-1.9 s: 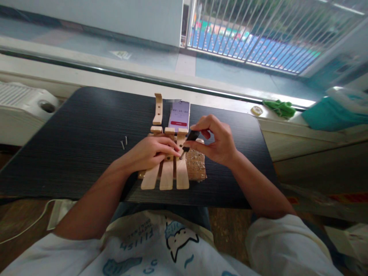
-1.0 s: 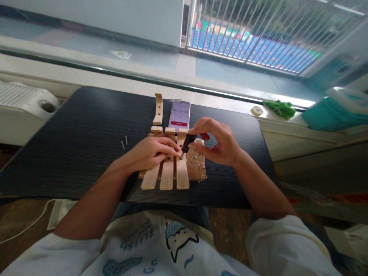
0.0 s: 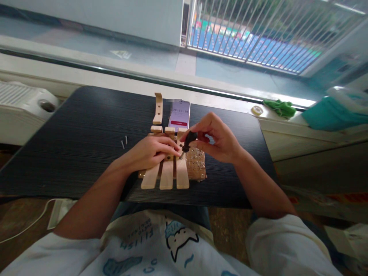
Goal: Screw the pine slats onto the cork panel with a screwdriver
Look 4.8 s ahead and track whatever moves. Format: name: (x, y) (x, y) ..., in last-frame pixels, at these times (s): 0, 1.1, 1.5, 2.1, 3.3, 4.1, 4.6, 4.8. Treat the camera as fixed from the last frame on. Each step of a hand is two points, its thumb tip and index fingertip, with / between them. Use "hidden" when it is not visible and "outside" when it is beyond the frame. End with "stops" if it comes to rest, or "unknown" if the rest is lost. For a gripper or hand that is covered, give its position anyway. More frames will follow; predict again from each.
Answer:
right hand: (191, 144)/(192, 134) (184, 144)/(196, 138) (184, 143)/(197, 138) (192, 143)/(193, 137) (190, 143)/(176, 136) (188, 145)/(189, 136) (186, 145)/(192, 137) (186, 145)/(193, 138)

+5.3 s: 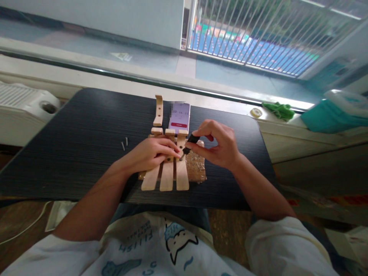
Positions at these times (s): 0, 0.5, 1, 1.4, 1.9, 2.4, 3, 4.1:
right hand: (187, 143)/(194, 140) (186, 142)/(194, 141) (192, 143)/(185, 138) (194, 144)/(187, 138) (191, 142)/(190, 133) (188, 142)/(194, 133) (183, 144)/(195, 136) (190, 146)/(184, 137)

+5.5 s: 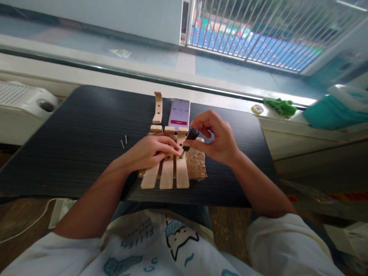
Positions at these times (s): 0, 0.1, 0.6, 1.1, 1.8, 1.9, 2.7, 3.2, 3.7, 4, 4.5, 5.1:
right hand: (182, 142)/(190, 129) (181, 143)/(190, 131) (192, 143)/(190, 136) (192, 143)/(181, 136) (187, 148)/(187, 137) (186, 150)/(189, 137) (185, 149)/(191, 135) (194, 140)/(186, 134) (193, 142)/(187, 132) (190, 143)/(184, 134) (188, 146)/(186, 134) (185, 146)/(193, 135)

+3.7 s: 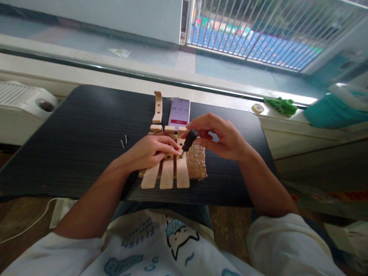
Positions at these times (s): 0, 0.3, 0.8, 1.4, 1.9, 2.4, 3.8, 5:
right hand: (193, 141)/(187, 131) (190, 143)/(184, 133) (188, 145)/(187, 133) (185, 146)/(193, 134) (195, 141)/(189, 135) (194, 142)/(193, 135) (185, 141)/(200, 137) (192, 140)/(189, 136)

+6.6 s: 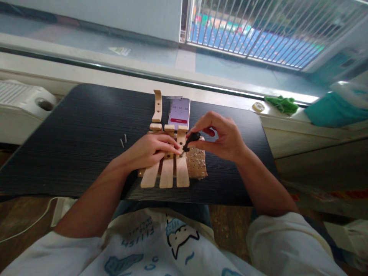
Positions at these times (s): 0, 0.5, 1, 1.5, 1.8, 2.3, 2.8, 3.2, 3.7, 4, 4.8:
right hand: (187, 146)/(192, 134) (184, 144)/(196, 135) (182, 143)/(200, 135) (183, 142)/(196, 137) (182, 147)/(194, 139) (195, 139)/(191, 132) (191, 142)/(186, 134) (188, 143)/(186, 133) (184, 145)/(192, 133) (183, 142)/(192, 134) (195, 142)/(187, 135)

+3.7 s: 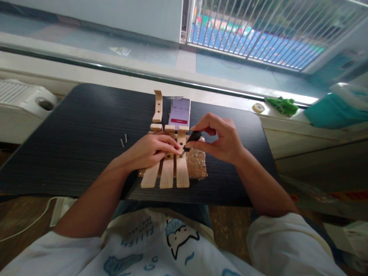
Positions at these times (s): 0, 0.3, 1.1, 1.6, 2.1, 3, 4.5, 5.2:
right hand: (184, 146)/(192, 134) (183, 143)/(192, 134) (195, 142)/(188, 136) (191, 146)/(191, 136) (186, 146)/(193, 132) (183, 143)/(190, 137) (189, 146)/(185, 135) (184, 144)/(195, 137)

